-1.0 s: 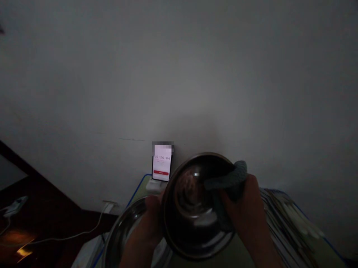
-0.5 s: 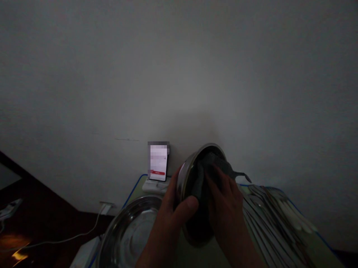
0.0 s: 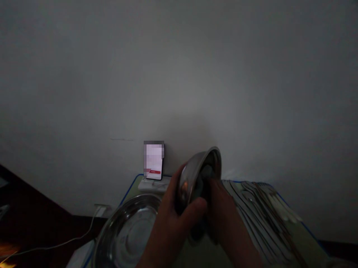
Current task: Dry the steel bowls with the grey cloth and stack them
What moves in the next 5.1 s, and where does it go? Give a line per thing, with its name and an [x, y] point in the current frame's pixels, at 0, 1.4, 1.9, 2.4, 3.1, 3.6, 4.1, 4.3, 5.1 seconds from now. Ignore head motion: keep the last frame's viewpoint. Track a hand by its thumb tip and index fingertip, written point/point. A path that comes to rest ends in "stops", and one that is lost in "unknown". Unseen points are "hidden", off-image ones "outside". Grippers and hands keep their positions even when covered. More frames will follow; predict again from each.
small steel bowl: [198, 186] [214, 198] [216, 193] [179, 176] [209, 190] [189, 182] [209, 199] [202, 194] [201, 192]
grey cloth: [204, 186] [193, 208] [196, 193] [185, 205] [209, 198] [199, 196] [198, 197] [196, 199] [211, 188]
left hand: [201, 193]/[186, 167] [192, 178]/[197, 184] [189, 182]/[194, 180] [155, 173]/[165, 172] [194, 182]/[191, 168] [167, 176]/[174, 174] [177, 177]/[186, 179] [167, 176]/[175, 180] unknown
right hand: [205, 192]/[199, 185] [189, 204]/[185, 189] [193, 197]/[195, 169] [178, 218]/[169, 194] [199, 216]/[183, 174] [193, 212]/[182, 194] [190, 211]/[179, 182] [189, 229]/[173, 198] [217, 189]/[207, 180]

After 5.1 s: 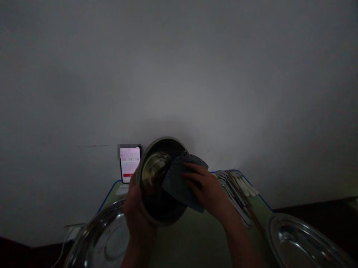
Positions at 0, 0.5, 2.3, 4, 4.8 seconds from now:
small steel bowl: [169, 184] [168, 183] [165, 181] [172, 200] [169, 174]
grey cloth: [182, 181] [181, 181] [184, 182] [196, 172] [183, 177]
right hand: [187, 180]/[179, 174] [180, 189]/[169, 176] [177, 207]/[167, 201] [192, 173]/[191, 172] [179, 175]/[179, 172]

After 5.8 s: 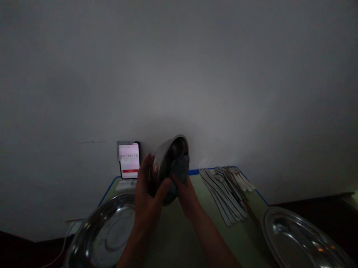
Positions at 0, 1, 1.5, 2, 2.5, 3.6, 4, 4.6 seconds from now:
small steel bowl: [169, 167] [159, 171] [187, 194] [179, 188] [165, 173] [155, 170] [171, 175] [179, 199]
grey cloth: [179, 171] [175, 163] [187, 168] [169, 179] [154, 195] [158, 192] [201, 177] [219, 192]
left hand: [167, 174]/[150, 155] [148, 166]/[145, 154] [173, 175]/[174, 165] [161, 169]/[168, 166] [145, 164]/[153, 167] [123, 160]/[137, 161] [142, 164]/[144, 152] [142, 177]/[142, 196]
right hand: [175, 173]/[175, 165] [181, 175]/[179, 161] [180, 171]/[184, 163] [167, 180]/[171, 167] [155, 200]/[146, 191] [162, 208]/[156, 197] [196, 183]/[189, 179] [219, 190]/[204, 192]

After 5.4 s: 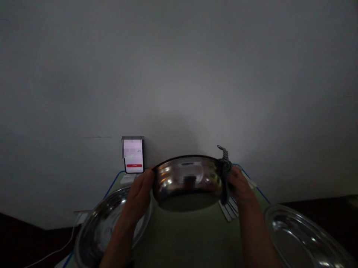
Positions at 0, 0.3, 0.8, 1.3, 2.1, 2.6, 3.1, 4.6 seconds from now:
small steel bowl: [188, 183] [189, 200] [191, 185] [185, 204] [183, 206] [189, 211] [183, 189] [188, 199]
grey cloth: [225, 174] [214, 191] [228, 179] [202, 196] [201, 197] [218, 202] [221, 183] [219, 187]
left hand: [151, 168]/[159, 179] [181, 186]/[174, 200] [156, 172]/[156, 185] [182, 187]/[179, 197] [181, 188]/[178, 199] [180, 189]/[170, 205] [150, 170]/[151, 185] [170, 182]/[171, 192]
right hand: [224, 173]/[215, 172] [205, 185]/[203, 192] [222, 173]/[214, 172] [193, 193]/[198, 200] [190, 193]/[195, 201] [201, 193]/[203, 200] [216, 175]/[205, 172] [210, 180]/[206, 181]

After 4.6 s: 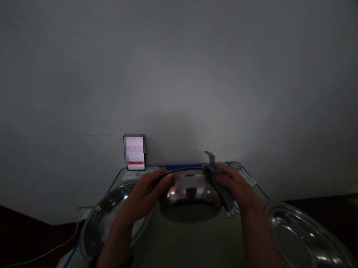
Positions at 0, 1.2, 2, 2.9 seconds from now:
small steel bowl: [189, 194] [196, 182] [175, 180] [161, 167]
grey cloth: [219, 183] [227, 155] [183, 156] [188, 156]
left hand: [171, 178]/[172, 188] [159, 168]/[157, 187] [158, 156]/[160, 180] [127, 161]/[140, 161]
right hand: [211, 176]/[207, 178] [226, 158]/[219, 158] [178, 185]/[176, 160] [188, 170]/[192, 149]

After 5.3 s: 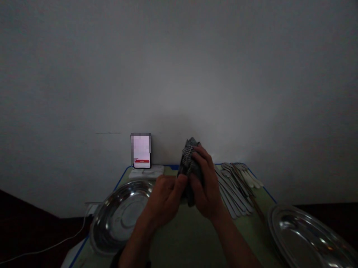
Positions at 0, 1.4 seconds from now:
small steel bowl: [187, 182] [162, 164]
grey cloth: [190, 160] [184, 167]
left hand: [187, 174]/[176, 195] [139, 152]/[154, 155]
right hand: [190, 175]/[189, 153] [180, 181]/[188, 158]

